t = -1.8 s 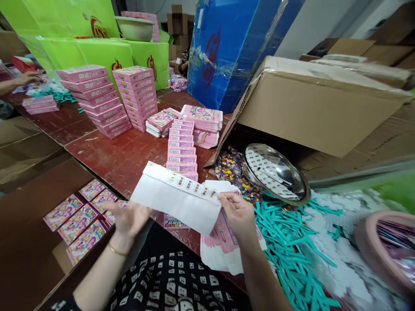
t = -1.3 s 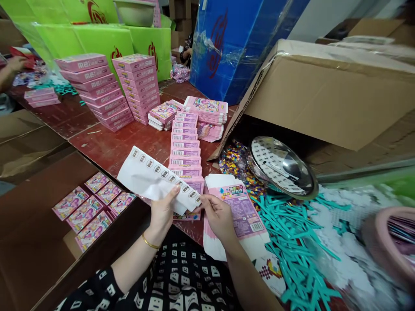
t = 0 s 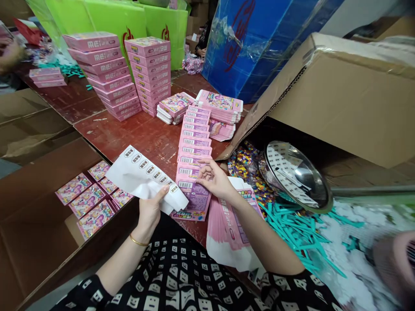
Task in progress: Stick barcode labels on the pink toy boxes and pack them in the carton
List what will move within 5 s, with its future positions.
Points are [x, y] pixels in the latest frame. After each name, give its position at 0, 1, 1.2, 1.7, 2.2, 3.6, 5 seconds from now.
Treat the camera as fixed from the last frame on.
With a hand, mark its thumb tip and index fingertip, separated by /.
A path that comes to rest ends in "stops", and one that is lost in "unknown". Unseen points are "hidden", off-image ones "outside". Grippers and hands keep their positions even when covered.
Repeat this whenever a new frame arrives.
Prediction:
white barcode label sheet: [146, 181] [153, 180] [156, 182] [156, 178] [170, 191] [168, 186] [159, 183]
left hand: [168, 185]/[158, 177] [172, 186]/[164, 177] [177, 189]/[169, 180] [178, 184]/[168, 176] [172, 182]/[162, 171] [180, 186]/[170, 173] [165, 174]/[157, 165]
right hand: [196, 180]/[196, 163] [200, 167]/[202, 160] [184, 195]/[188, 198] [185, 194]/[184, 195] [183, 195]/[185, 199] [190, 189]/[201, 163] [197, 145]/[200, 145]

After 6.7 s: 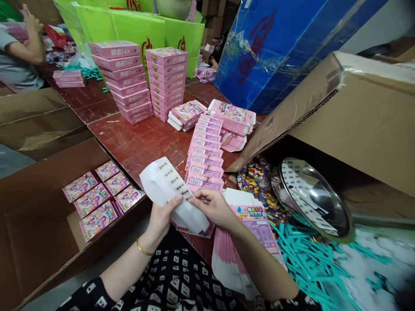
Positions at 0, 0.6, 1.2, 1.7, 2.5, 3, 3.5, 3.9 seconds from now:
white barcode label sheet: [173, 194] [174, 197] [174, 197] [157, 197] [160, 191] [177, 203] [186, 221] [191, 225]
left hand: [179, 194]/[174, 183] [177, 189]/[168, 177] [179, 188]/[166, 174] [156, 180]/[147, 171] [159, 176]/[150, 168] [165, 191]/[158, 177] [186, 207]/[186, 208] [185, 201]/[187, 202]
right hand: [189, 201]/[191, 204] [198, 205]/[194, 200] [190, 199]/[206, 177] [213, 145]/[213, 132] [208, 139]/[210, 135] [184, 193]/[185, 196] [197, 210]/[198, 215] [206, 209]/[200, 211]

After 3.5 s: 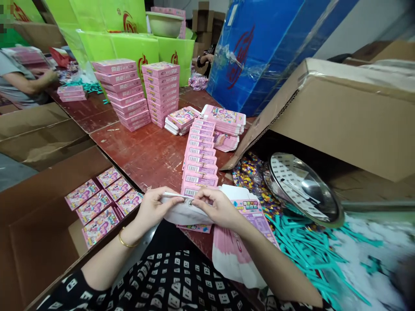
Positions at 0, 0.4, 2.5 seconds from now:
white barcode label sheet: [183, 210] [188, 212] [163, 189]
left hand: [183, 197]/[182, 199] [182, 192]/[184, 195] [151, 166]/[151, 180]
right hand: [193, 200]/[194, 205] [200, 198]/[195, 199] [204, 125]/[207, 122]

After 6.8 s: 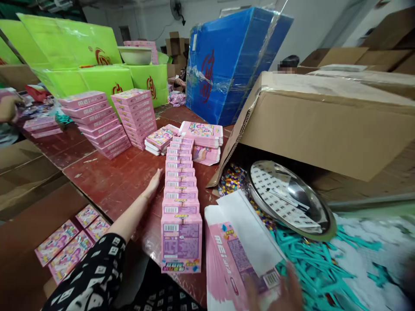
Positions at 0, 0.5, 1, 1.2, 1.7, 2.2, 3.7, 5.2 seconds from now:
row of pink toy boxes: [180, 195] [181, 191] [180, 204] [180, 225] [178, 244] [181, 245] [153, 219] [182, 188]
right hand: [237, 281]/[278, 259] [185, 253]/[200, 214] [191, 266]/[207, 230] [190, 292]/[211, 243] outside/[219, 265] [173, 272]/[203, 209] [183, 253]/[205, 228] [180, 219]/[194, 203]

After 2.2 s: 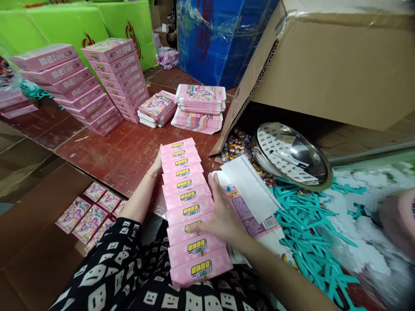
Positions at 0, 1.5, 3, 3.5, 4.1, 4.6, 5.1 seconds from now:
white barcode label sheet: [249, 187] [249, 187] [249, 187] [249, 187] [235, 184] [209, 195] [178, 184]
row of pink toy boxes: [191, 206] [162, 187] [191, 154] [187, 159] stops
left hand: [163, 142]/[180, 147] [146, 136]/[134, 146] unknown
right hand: [188, 227]/[211, 172] [193, 212]/[212, 190] [189, 184]/[200, 169] [198, 203]/[211, 181] [259, 212]/[255, 208] [225, 225]/[229, 200] [212, 217]/[216, 210]

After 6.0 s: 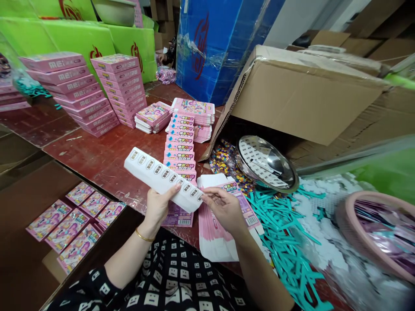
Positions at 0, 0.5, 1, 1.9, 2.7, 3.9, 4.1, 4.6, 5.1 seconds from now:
white barcode label sheet: [163, 179] [157, 179] [150, 182] [154, 201] [152, 200] [147, 200] [148, 198] [148, 200] [145, 200]
left hand: [180, 185]/[173, 178] [178, 185]/[171, 179] [166, 182]/[159, 177] [166, 203]/[164, 197] [166, 203]/[164, 199] [161, 193]/[155, 192] stops
right hand: [202, 195]/[201, 195] [194, 189]/[207, 165] [196, 186]/[208, 166] [181, 168]/[184, 169] [178, 170]/[183, 169] [176, 199]/[179, 206] [177, 197]/[176, 195] [175, 196]/[178, 203] [173, 198]/[179, 171]

